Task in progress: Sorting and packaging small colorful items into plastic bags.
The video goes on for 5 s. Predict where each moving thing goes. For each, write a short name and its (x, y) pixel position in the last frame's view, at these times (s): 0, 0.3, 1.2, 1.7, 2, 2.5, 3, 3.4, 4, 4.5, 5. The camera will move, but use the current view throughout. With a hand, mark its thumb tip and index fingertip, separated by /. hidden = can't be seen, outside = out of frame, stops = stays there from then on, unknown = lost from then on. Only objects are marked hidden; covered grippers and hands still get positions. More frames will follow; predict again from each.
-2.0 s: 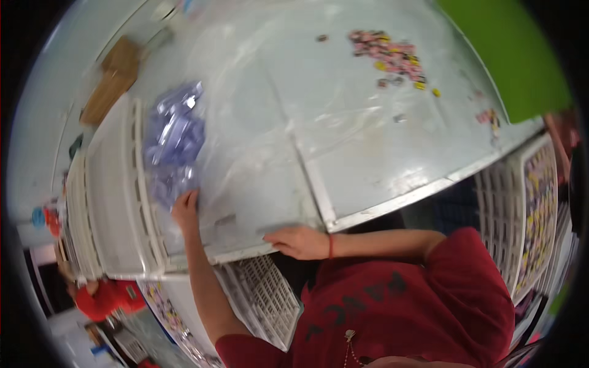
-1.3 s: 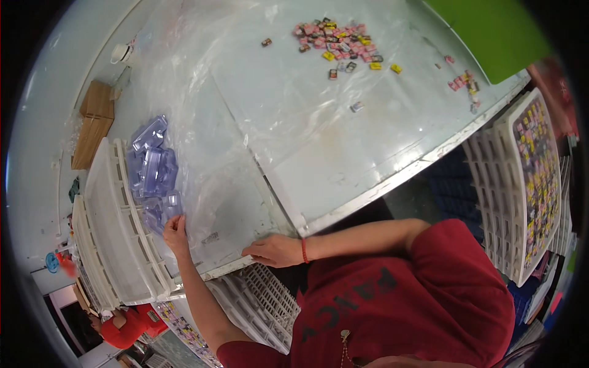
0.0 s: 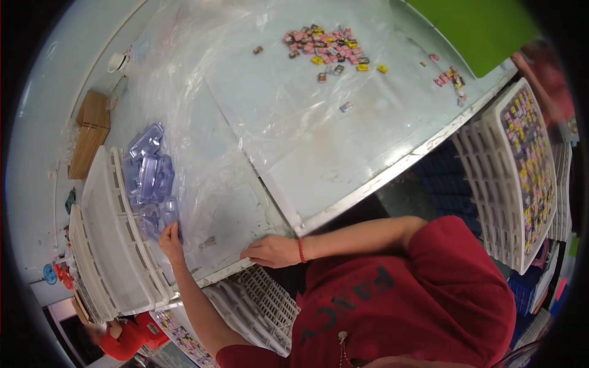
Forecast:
clear plastic blister tray: (169, 212) (169, 210) (318, 181) stops
pile of small colorful erasers: (324, 48) (324, 48) (318, 44) (314, 78) (316, 87) (307, 87) (309, 90) (298, 80) (290, 70) stops
row of pink and dark erasers: hidden hidden hidden hidden hidden hidden hidden hidden hidden (319, 128) (318, 140)
left hand: (174, 224)/(173, 222) (172, 222)/(169, 218) (318, 146)/(311, 125) (279, 107)/(270, 89) (272, 106)/(263, 92) (298, 141)/(296, 119) (270, 137)/(265, 117) (261, 125)/(259, 109) (269, 141)/(267, 131) (301, 147)/(301, 136) (299, 152)/(305, 137)
right hand: (255, 263)/(243, 256) (256, 261)/(246, 256) (320, 61)/(327, 41) (299, 57)/(295, 41) (281, 67)/(280, 55) (334, 101)/(323, 84) (319, 139)/(305, 126) (307, 112)/(294, 101) (320, 121)/(308, 107) (346, 136)/(341, 123) (341, 145)/(334, 130)

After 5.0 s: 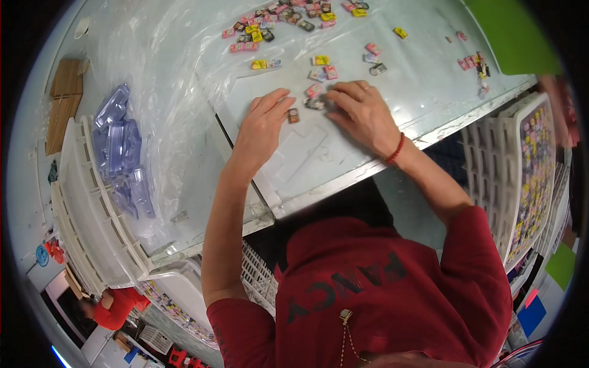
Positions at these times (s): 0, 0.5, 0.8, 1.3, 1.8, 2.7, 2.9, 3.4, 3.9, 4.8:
row of pink and dark erasers: (306, 105) (290, 117) (299, 113) (305, 111) (316, 106) (314, 110) (314, 110) (314, 110) (300, 116) (307, 115)
left hand: (283, 117)/(291, 100) (286, 127)/(288, 108) (296, 127)/(296, 108) (306, 120)/(299, 97) (318, 114)/(313, 94) (310, 91)/(313, 72) (321, 78)/(322, 63) (265, 125)/(259, 109) (293, 133)/(286, 105) (298, 124)/(297, 105)
right hand: (335, 113)/(329, 95) (328, 110)/(320, 94) (322, 92)/(311, 85) (366, 100)/(365, 85) (361, 101)/(362, 87) (337, 79)/(332, 63) (335, 74)/(329, 61) (359, 102)/(355, 86) (324, 119)/(315, 92) (325, 114)/(312, 97)

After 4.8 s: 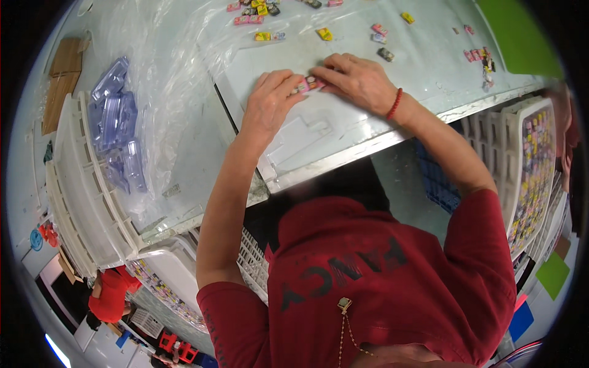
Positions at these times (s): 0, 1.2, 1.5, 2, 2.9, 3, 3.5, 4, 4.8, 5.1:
clear plastic blister tray: (302, 136) (302, 136) (296, 128) (293, 135) (292, 134) (292, 134) (291, 130) stops
row of pink and dark erasers: (309, 85) (297, 140) (300, 137) (292, 145) (293, 143) (292, 143) (295, 139) (301, 134) (305, 132) (306, 130)
left hand: (299, 97)/(299, 77) (293, 153)/(287, 144) (299, 161)/(292, 136) (283, 167)/(267, 153) (280, 164)/(275, 159) (278, 165)/(272, 158) (276, 164)/(270, 157) (273, 168)/(266, 160) (277, 162)/(272, 156) (261, 167)/(254, 161)
right hand: (328, 88)/(315, 70) (318, 144)/(309, 126) (311, 166)/(313, 126) (310, 171)/(312, 126) (310, 170)/(312, 126) (309, 171)/(310, 127) (296, 185)/(285, 150) stops

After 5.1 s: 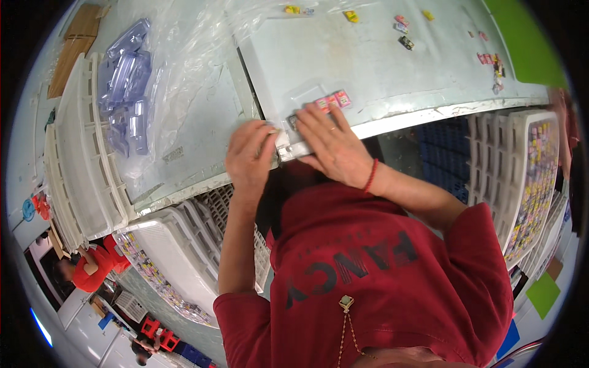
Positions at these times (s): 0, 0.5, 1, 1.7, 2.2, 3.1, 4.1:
clear plastic blister tray: (311, 99) (312, 99) (315, 105) (313, 109) (312, 108) (319, 117) (319, 117)
row of pink and dark erasers: (325, 104) (326, 104) (317, 111) (315, 115) (314, 114) (320, 121) (320, 121)
left hand: (273, 137)/(268, 129) (290, 134)/(287, 125) (291, 133)/(288, 124) (286, 133)/(280, 124) (293, 132)/(291, 119) (305, 89)/(305, 72) (395, 61)/(395, 44)
right hand: (307, 158)/(299, 122) (306, 158)/(301, 122) (343, 108)/(343, 79) (335, 117)/(333, 91) (332, 121)/(331, 90) (401, 60)/(409, 40) (403, 37)/(395, 25)

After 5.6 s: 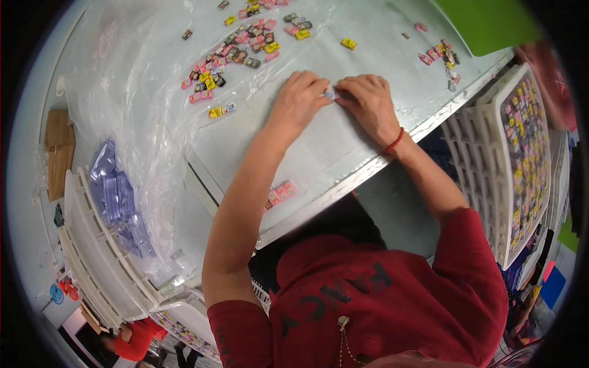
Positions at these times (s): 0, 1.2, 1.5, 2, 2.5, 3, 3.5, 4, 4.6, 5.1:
clear plastic blister tray: (279, 192) (279, 192) (279, 192) (279, 192) (279, 192) (277, 202) (239, 218) (201, 243) (194, 249) (193, 248)
clear plastic blister tray: hidden hidden hidden hidden hidden hidden hidden hidden (142, 214) (120, 230)
row of pink and dark erasers: (281, 193) (281, 193) (281, 193) (281, 193) (281, 193) (281, 205) (243, 218) (206, 243) (200, 247) (198, 250)
small black eraser: hidden hidden hidden (252, 201) (252, 201) (258, 203) (225, 217) (193, 236) (193, 234) (190, 239)
small pale blue eraser: (329, 93) (266, 187) hidden hidden hidden hidden hidden hidden hidden hidden
small pink eraser: (325, 65) (325, 65) (325, 65) (325, 65) (325, 65) (280, 182) (244, 197) (207, 222) (203, 227) (198, 235)
left hand: (326, 100)/(327, 85) (266, 195)/(260, 183) (264, 192)/(257, 184) (224, 152)/(218, 143) (214, 96)/(206, 85) (251, 215)/(245, 209) (217, 224)/(212, 216) (153, 235)/(148, 235) (150, 222)/(148, 222) (126, 233)/(126, 233)
right hand: (344, 98)/(343, 85) (280, 185)/(270, 181) (282, 186)/(270, 182) (268, 114)/(257, 101) (233, 77)/(225, 68) (298, 177)/(293, 162) (265, 199)/(259, 189) (226, 225)/(224, 214) (227, 224)/(223, 215) (228, 229)/(218, 216)

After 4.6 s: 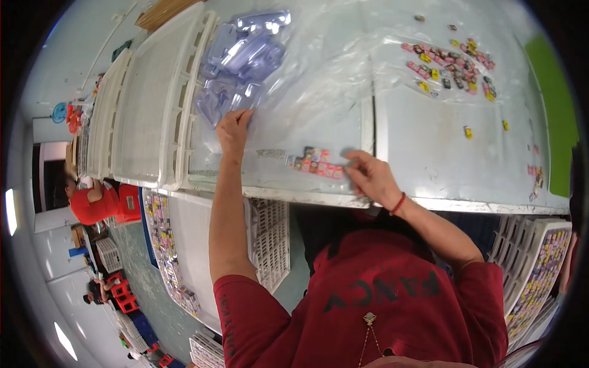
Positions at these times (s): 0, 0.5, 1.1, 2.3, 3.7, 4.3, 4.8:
clear plastic blister tray: (317, 165) (355, 158) stops
clear plastic blister tray: (241, 101) (217, 91) (340, 107) (411, 170) stops
row of pink and dark erasers: (317, 168) (340, 165) stops
small yellow eraser: (423, 87) (423, 87) (423, 87) (423, 87) (392, 86) (417, 130) (414, 128)
left hand: (248, 112)/(244, 112) (225, 98)/(223, 98) (362, 116)/(357, 118) (402, 154)/(408, 147) (395, 93)/(396, 78) (416, 136)/(417, 119) (410, 140)/(410, 124)
right hand: (347, 170)/(346, 160) (352, 173)/(351, 157) (447, 136)/(446, 126) (454, 121)/(454, 114) (411, 77)/(411, 70) (431, 140)/(433, 127) (441, 148)/(441, 128)

